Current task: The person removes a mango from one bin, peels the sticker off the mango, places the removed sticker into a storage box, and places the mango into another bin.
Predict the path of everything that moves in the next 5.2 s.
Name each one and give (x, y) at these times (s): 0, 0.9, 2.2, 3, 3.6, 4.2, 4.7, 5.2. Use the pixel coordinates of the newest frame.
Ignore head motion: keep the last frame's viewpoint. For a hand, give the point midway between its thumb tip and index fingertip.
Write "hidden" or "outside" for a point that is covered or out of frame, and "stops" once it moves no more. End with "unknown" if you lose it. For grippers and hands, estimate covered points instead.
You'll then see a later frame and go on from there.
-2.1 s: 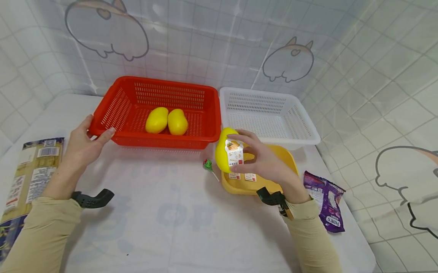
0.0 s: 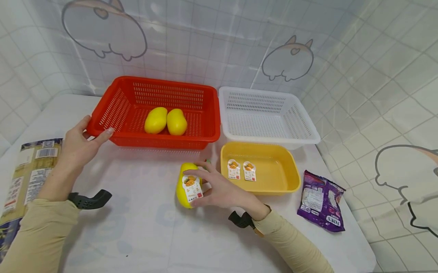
left hand: (88, 119) (141, 132) (182, 186) (186, 186) stops
right hand: (179, 190) (179, 189) (183, 188) (190, 180) stops

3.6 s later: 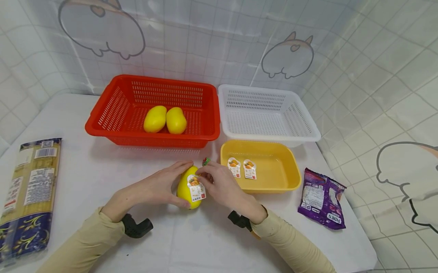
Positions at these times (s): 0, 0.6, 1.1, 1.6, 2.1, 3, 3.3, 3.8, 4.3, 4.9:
white mango sticker: (196, 187) (197, 188) (196, 188) (196, 189) (196, 189) (202, 179) (204, 175) (209, 167) (213, 164) (215, 163)
right hand: (190, 180) (189, 181) (189, 182) (190, 181) (190, 181) (196, 171) (199, 168) (208, 162) (210, 160) (211, 161)

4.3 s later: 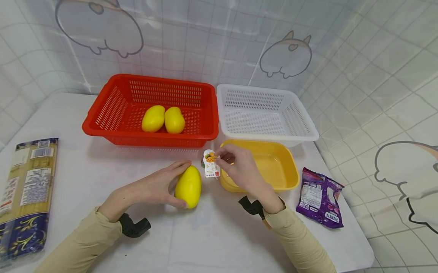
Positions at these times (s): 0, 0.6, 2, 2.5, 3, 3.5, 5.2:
white mango sticker: (211, 164) (213, 162) (242, 155) (249, 155) (252, 155) (256, 158) (264, 170)
right hand: (209, 160) (210, 161) (239, 156) (246, 155) (249, 155) (253, 159) (260, 171)

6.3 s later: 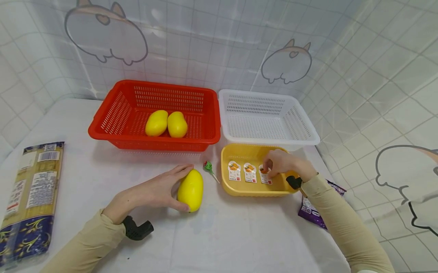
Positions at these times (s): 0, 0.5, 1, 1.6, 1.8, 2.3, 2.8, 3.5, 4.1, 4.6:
right hand: (261, 176) (264, 176) (264, 176) (263, 170) (259, 168) (247, 167) (230, 167) (199, 173) (189, 180) (184, 180)

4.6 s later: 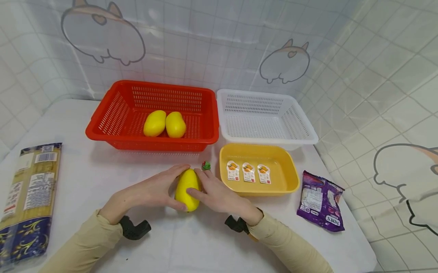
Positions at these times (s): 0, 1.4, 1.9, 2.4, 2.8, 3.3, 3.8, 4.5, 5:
yellow mango: (188, 190) (188, 191) (188, 191) (188, 192) (187, 192) (187, 193) (185, 191) (186, 182) (186, 176)
left hand: (183, 188) (116, 125) (90, 124) (86, 124) stops
right hand: (182, 181) (183, 184) (182, 183) (180, 182) (180, 183) (179, 184) (175, 183) (176, 174) (177, 167)

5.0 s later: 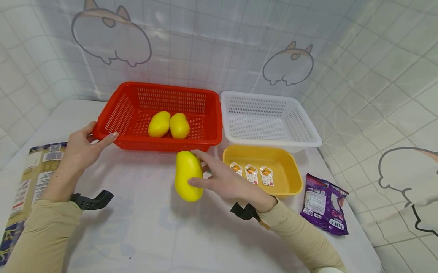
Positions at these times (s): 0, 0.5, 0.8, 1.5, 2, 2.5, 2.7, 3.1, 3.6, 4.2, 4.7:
yellow mango: (189, 176) (187, 166) (185, 160) (184, 138) (184, 128) (186, 120) (187, 119) (187, 116) (188, 113) (191, 113) (196, 117)
right hand: (181, 167) (180, 156) (178, 150) (176, 130) (177, 118) (178, 110) (179, 109) (179, 106) (179, 102) (184, 103) (189, 106)

